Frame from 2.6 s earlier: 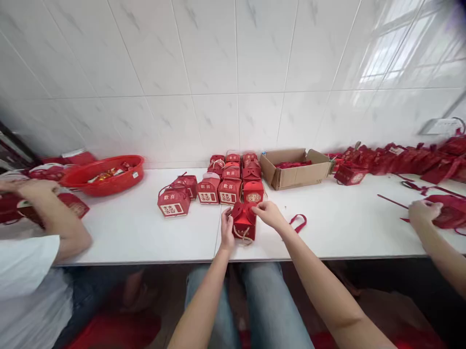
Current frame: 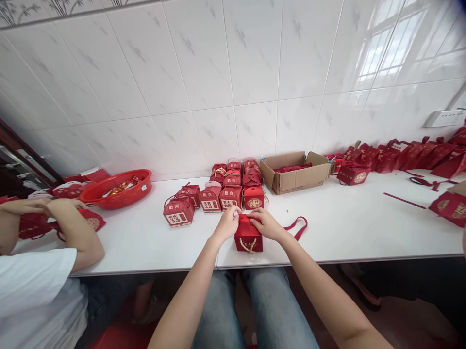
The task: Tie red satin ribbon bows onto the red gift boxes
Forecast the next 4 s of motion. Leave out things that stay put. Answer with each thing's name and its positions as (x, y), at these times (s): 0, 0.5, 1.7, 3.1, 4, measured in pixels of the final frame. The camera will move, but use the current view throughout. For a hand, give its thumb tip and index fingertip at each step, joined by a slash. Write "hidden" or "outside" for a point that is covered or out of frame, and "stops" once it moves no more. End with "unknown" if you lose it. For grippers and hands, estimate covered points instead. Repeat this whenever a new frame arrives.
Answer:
red satin ribbon: (293, 225) (294, 224) (296, 221) (285, 237) (277, 237)
left hand: (236, 215)/(242, 214) (239, 223)/(249, 221) (247, 216)/(248, 221) (238, 222)/(233, 220) (235, 225)/(236, 220)
right hand: (252, 219)/(245, 216) (253, 222)/(247, 221) (251, 218)/(247, 216) (248, 222)/(248, 224) (243, 225)/(243, 229)

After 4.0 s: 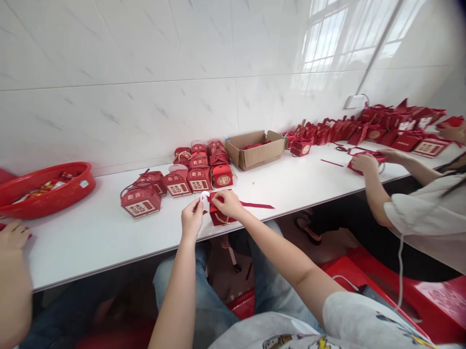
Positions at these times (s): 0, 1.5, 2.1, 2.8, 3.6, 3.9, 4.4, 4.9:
red satin ribbon: (244, 205) (252, 208) (253, 206) (217, 194) (216, 192) (216, 190) (216, 187) (212, 179)
left hand: (205, 200)/(205, 197) (204, 203)/(202, 199) (200, 195)/(199, 199) (162, 173)/(162, 176) (145, 167)/(148, 168) (155, 171)/(149, 166) (188, 149)/(184, 147) (204, 143)/(202, 142)
right hand: (213, 200)/(214, 203) (206, 201)/(209, 204) (207, 197)/(208, 197) (245, 205)/(243, 207) (249, 171)/(251, 172) (247, 164)/(245, 167) (212, 150)/(213, 154) (194, 155)/(205, 165)

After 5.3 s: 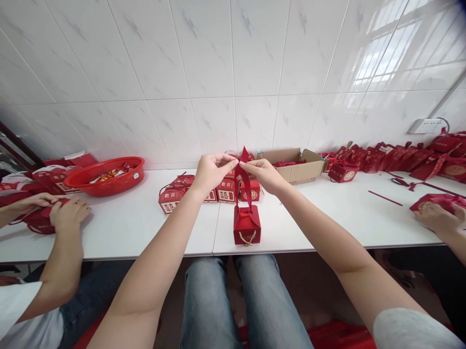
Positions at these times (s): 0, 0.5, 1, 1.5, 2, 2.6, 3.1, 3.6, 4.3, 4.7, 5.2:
red satin ribbon: (246, 186) (246, 186) (245, 184) (245, 185) (245, 186) (247, 212) (249, 216) (249, 217) (250, 218) (251, 218) (254, 217)
left hand: (240, 161)/(238, 163) (244, 188)/(247, 190) (237, 168)/(240, 176) (246, 170)/(247, 170) (244, 169)/(243, 170) (204, 202)/(203, 202) (204, 210)/(200, 211) (241, 218)/(239, 212) (244, 218)/(241, 222) (244, 219)/(240, 222) (247, 217)/(239, 217)
right hand: (239, 163)/(242, 178) (245, 170)/(243, 171) (249, 175)/(249, 183) (248, 178)/(242, 182) (253, 186)/(247, 185) (294, 210)/(289, 213) (301, 219)/(297, 220) (266, 216)/(266, 212) (256, 216)/(265, 222) (259, 217)/(271, 221) (262, 219)/(273, 223)

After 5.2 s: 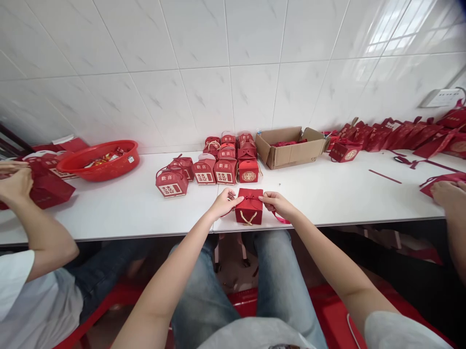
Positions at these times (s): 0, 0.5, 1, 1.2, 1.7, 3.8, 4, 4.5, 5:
left hand: (243, 198)/(235, 198) (244, 198)/(234, 205) (242, 200)/(234, 202) (242, 200)/(234, 202) (242, 201)/(235, 200) (233, 176)/(234, 172) (243, 188)/(244, 188) (244, 192)/(245, 192) (246, 196)/(243, 188)
right hand: (259, 199)/(269, 203) (260, 198)/(272, 205) (264, 190)/(262, 198) (259, 188)/(256, 195) (247, 192)/(252, 190) (247, 193)/(254, 187) stops

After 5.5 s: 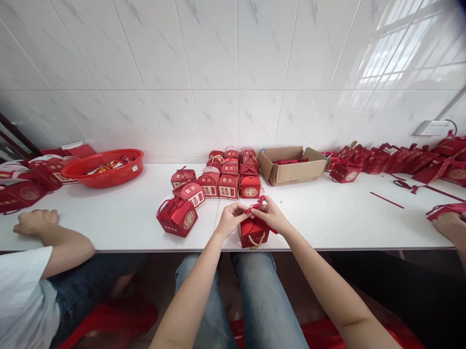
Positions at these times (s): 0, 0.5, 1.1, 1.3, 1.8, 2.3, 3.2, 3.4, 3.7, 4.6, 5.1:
right hand: (251, 209)/(259, 205) (253, 208)/(258, 205) (252, 213)/(251, 214) (250, 214)/(250, 216) (252, 208)/(250, 213) (256, 206)/(252, 210) (258, 206)/(253, 211) (260, 207)/(251, 212) (260, 207)/(252, 209) (259, 213)/(250, 210) (256, 217)/(250, 212)

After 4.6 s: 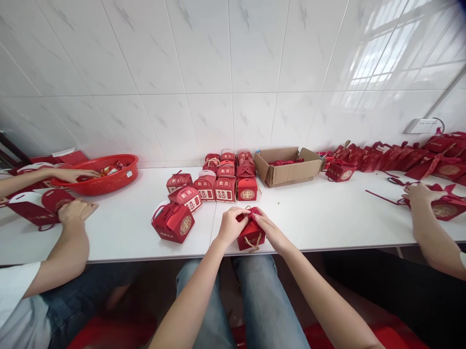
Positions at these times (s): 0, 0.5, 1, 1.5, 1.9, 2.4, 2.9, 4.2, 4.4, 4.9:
red satin ribbon: (252, 217) (250, 217) (253, 222) (249, 216) (244, 218) stops
left hand: (246, 216)/(252, 213) (243, 217)/(250, 215) (242, 216)/(247, 210) (243, 217)/(246, 208) (233, 217)/(240, 209) (234, 218)/(238, 218) (237, 211)/(240, 214) (241, 214)/(241, 220) (240, 215)/(239, 220) (239, 214)/(237, 221)
right hand: (256, 215)/(247, 213) (253, 221)/(247, 215) (261, 223)/(255, 214) (251, 213)/(247, 211) (258, 214)/(251, 214) (255, 222)/(246, 218) (244, 223)/(241, 224) (251, 213)/(250, 209) (250, 214)/(249, 210) (246, 214)/(245, 213)

